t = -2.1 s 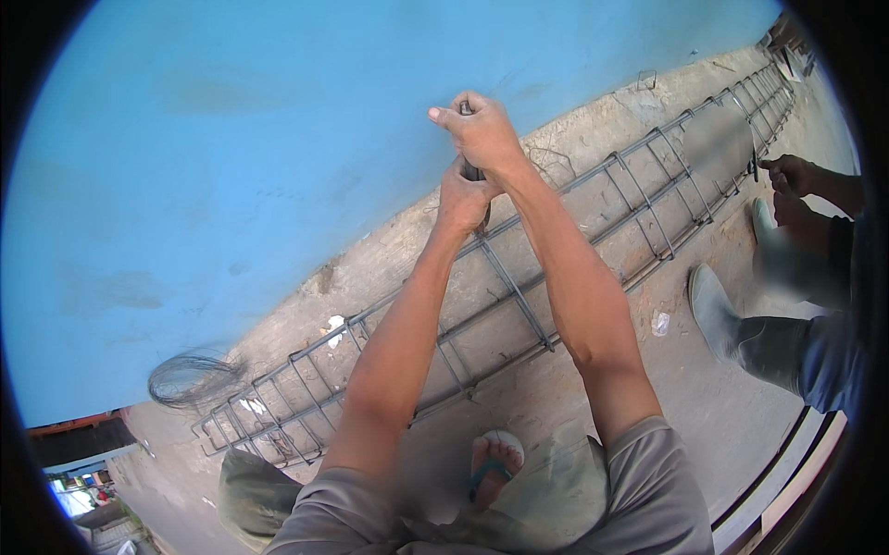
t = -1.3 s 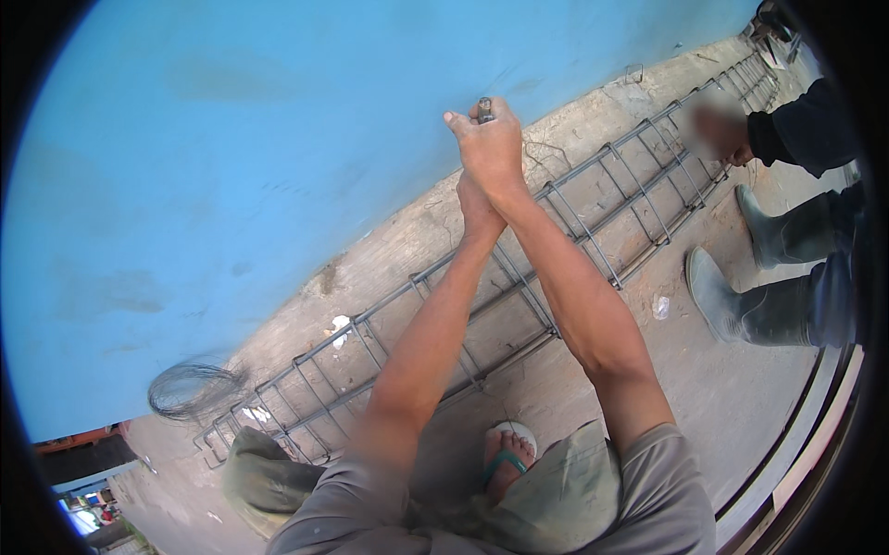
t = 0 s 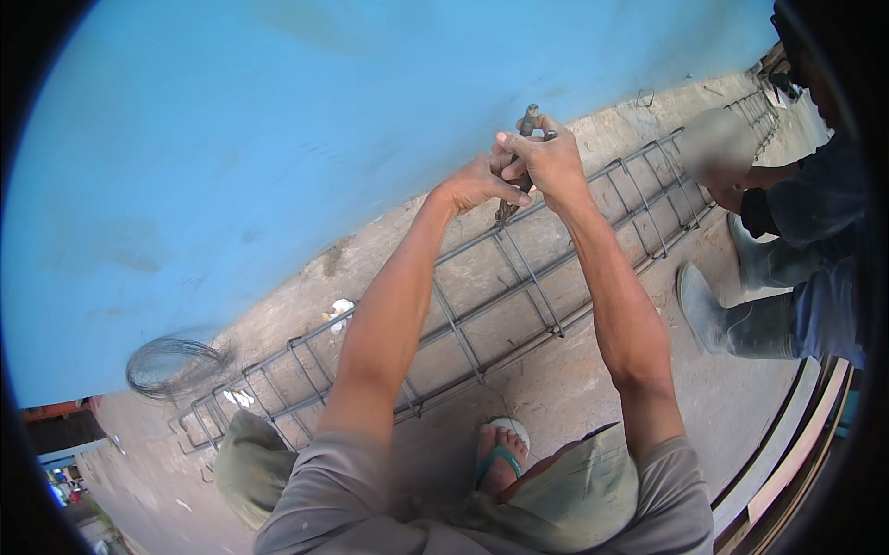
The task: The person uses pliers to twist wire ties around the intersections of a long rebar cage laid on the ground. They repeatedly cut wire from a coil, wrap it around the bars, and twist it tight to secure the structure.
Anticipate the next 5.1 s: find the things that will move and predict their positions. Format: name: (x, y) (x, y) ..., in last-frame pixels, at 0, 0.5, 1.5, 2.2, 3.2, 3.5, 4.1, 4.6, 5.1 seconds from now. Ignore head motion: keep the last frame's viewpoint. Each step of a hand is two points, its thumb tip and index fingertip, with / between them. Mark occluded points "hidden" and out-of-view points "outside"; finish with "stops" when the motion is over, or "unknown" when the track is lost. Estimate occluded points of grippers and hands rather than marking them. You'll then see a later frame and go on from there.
black steel pincer pliers: (518, 175) (627, 215) (601, 353) (530, 398) (538, 390) (528, 395) (528, 415) (534, 435) (529, 416)
left hand: (523, 206)/(526, 165) (515, 222)/(505, 209) (442, 275)/(434, 249) (453, 286)/(438, 244) (460, 297)/(441, 248) (458, 297)/(438, 248) (459, 297)/(445, 245) (530, 413)/(539, 398) (542, 428)/(550, 413)
right hand: (505, 130)/(515, 123) (697, 167)/(699, 152) (597, 365)/(612, 339) (549, 413)/(539, 397) (563, 408)/(551, 385) (551, 409)/(546, 393) (541, 418)/(538, 410) (537, 425)/(532, 419) (554, 447)/(559, 433)

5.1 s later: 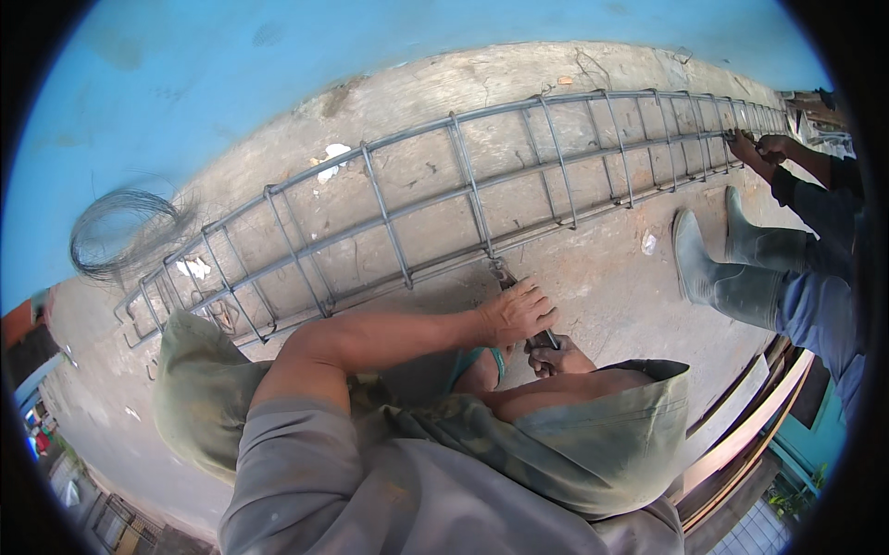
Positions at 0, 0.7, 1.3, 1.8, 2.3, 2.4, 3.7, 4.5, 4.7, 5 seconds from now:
black steel pincer pliers: (525, 308) (519, 307) (511, 311) (495, 336) (559, 255) (550, 259) (594, 254) stops
thin length of tie wire: hidden hidden hidden hidden (582, 229) (568, 231) (474, 114) (460, 122) (451, 120) (460, 121)
left hand: (534, 324)/(544, 310) (527, 325)/(533, 314) (516, 321)/(520, 313) (503, 350)/(515, 340) (565, 239)/(554, 232) (553, 237)/(545, 231) (434, 104)/(425, 108) (443, 136)/(440, 126) (435, 139)/(434, 123) (431, 123)/(434, 109)
right hand: (541, 349)/(545, 335) (523, 352)/(523, 343) (522, 356)/(517, 348) (516, 361)/(505, 362) (545, 290)/(539, 294) (540, 290)/(535, 289) (494, 148)/(490, 140) (458, 137)/(450, 132) stops

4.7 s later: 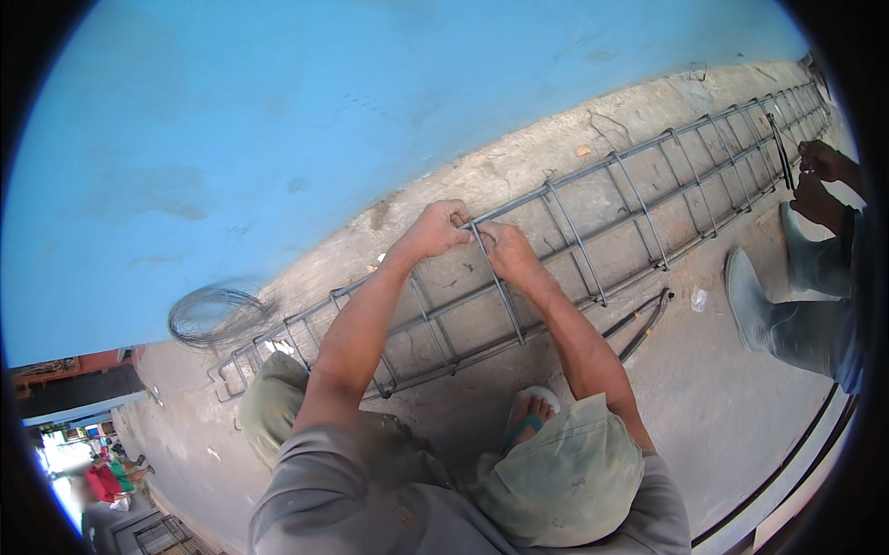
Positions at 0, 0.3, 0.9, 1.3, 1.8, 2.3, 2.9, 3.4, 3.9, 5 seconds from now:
black steel pincer pliers: (642, 322) (642, 322) (642, 322) (642, 322) (642, 322) (642, 322) (642, 336) (594, 266) (510, 168) (503, 178)
thin length of tie wire: (469, 226) (476, 225) (487, 219) (469, 198) (478, 212) (457, 172) hidden hidden (457, 154) (462, 181)
left hand: (470, 239)/(469, 223) (464, 224)/(465, 211) (478, 229)/(433, 194) (486, 219)/(457, 194) (487, 219)/(481, 209) (476, 198)/(476, 217) (480, 229)/(483, 217) (501, 218)/(498, 212) stops
right hand: (486, 236)/(478, 232) (487, 236)/(480, 233) (507, 219)/(509, 218) (484, 184)/(485, 186) (486, 222)/(483, 218) (649, 327)/(673, 327) (637, 296)/(646, 294) (544, 274)/(533, 254) (554, 155)/(539, 145) (541, 157)/(535, 150)

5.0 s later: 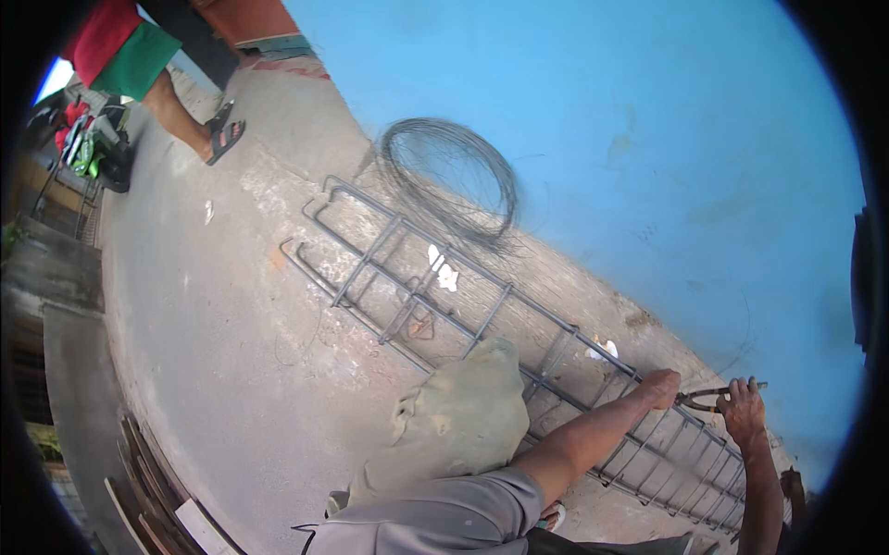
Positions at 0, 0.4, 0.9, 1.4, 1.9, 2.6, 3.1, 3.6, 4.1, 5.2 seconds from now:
black steel pincer pliers: (708, 400) (727, 406) (733, 414) (750, 407) (735, 397) (747, 391) (733, 392) (730, 405) hidden hidden
thin length of tie wire: (686, 364) hidden hidden hidden (766, 349) (728, 310) (729, 279) (758, 306) stops
left hand: (668, 403)/(669, 396) (710, 420)/(721, 395) (708, 407)/(712, 392) (712, 409)/(713, 400) (710, 397)/(715, 379) (722, 403)/(718, 396) (716, 392)/(717, 368) (772, 366)/(767, 345) unknown
right hand: (728, 414)/(729, 407) (733, 412)/(739, 404) (736, 390)/(746, 370) (738, 402)/(748, 375) (761, 363)/(750, 369) (760, 373)/(754, 360) (759, 349)/(754, 355) (763, 377)/(760, 377) (762, 381)/(760, 385) unknown

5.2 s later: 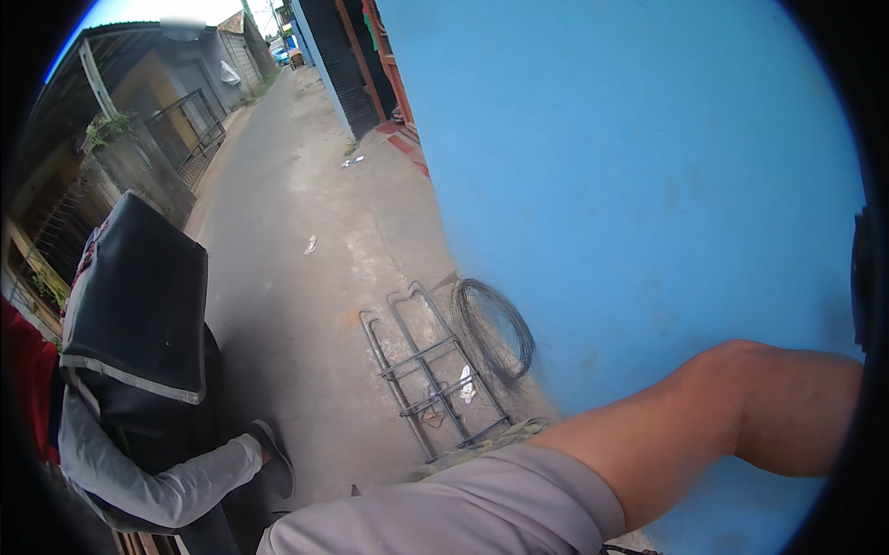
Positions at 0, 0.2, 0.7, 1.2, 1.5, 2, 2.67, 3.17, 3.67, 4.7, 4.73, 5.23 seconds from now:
black steel pincer pliers: hidden hidden hidden (626, 545) (629, 538) (629, 543) (643, 539) (638, 550) outside outside outside outside
thin length of tie wire: (668, 506) (668, 506) (668, 506) (668, 506) (668, 506) (668, 506) (663, 535) (657, 542) outside hidden hidden hidden

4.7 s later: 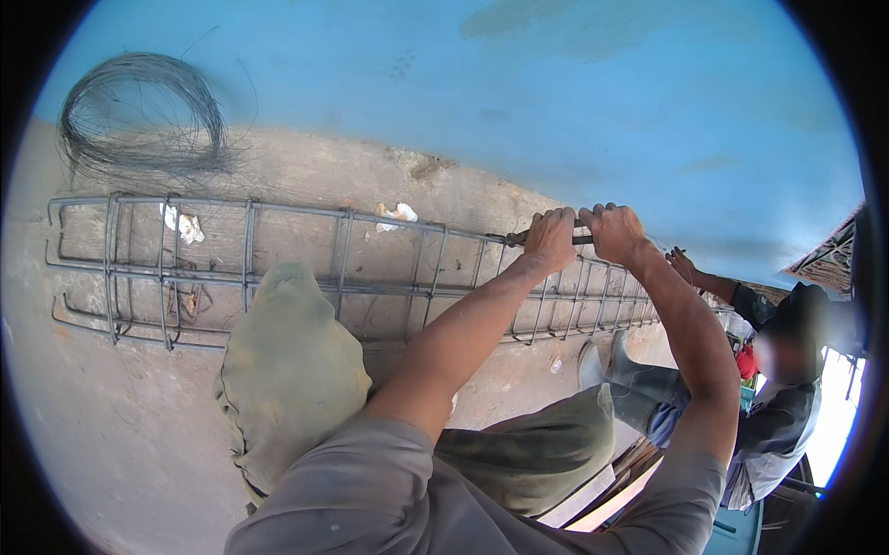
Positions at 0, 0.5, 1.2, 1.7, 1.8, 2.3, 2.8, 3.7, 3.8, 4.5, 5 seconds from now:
black steel pincer pliers: (567, 234) (565, 244) (509, 378) (493, 383) (497, 383) (582, 392) (525, 373) stops
thin length of tie wire: hidden hidden hidden hidden hidden hidden (535, 367) (532, 348) (535, 344) (532, 353) (527, 348)
left hand: (561, 237)/(567, 223) (554, 254)/(562, 243) (545, 348)/(536, 350) (523, 368)/(510, 364) (512, 362)/(499, 360) (472, 361)/(458, 358) (515, 365)/(497, 363) (518, 326)/(510, 318) (523, 324)/(516, 313) (513, 360)/(515, 350) (491, 353)/(489, 348)
right hand: (598, 233)/(590, 217) (594, 254)/(598, 244) (506, 394)/(495, 397) (498, 385)/(497, 383) (505, 385)/(502, 383) (593, 392)/(587, 390) (538, 379)/(546, 376) (508, 356)/(504, 348) (512, 343)/(509, 337) (504, 341)/(498, 330) (514, 339)/(502, 337)

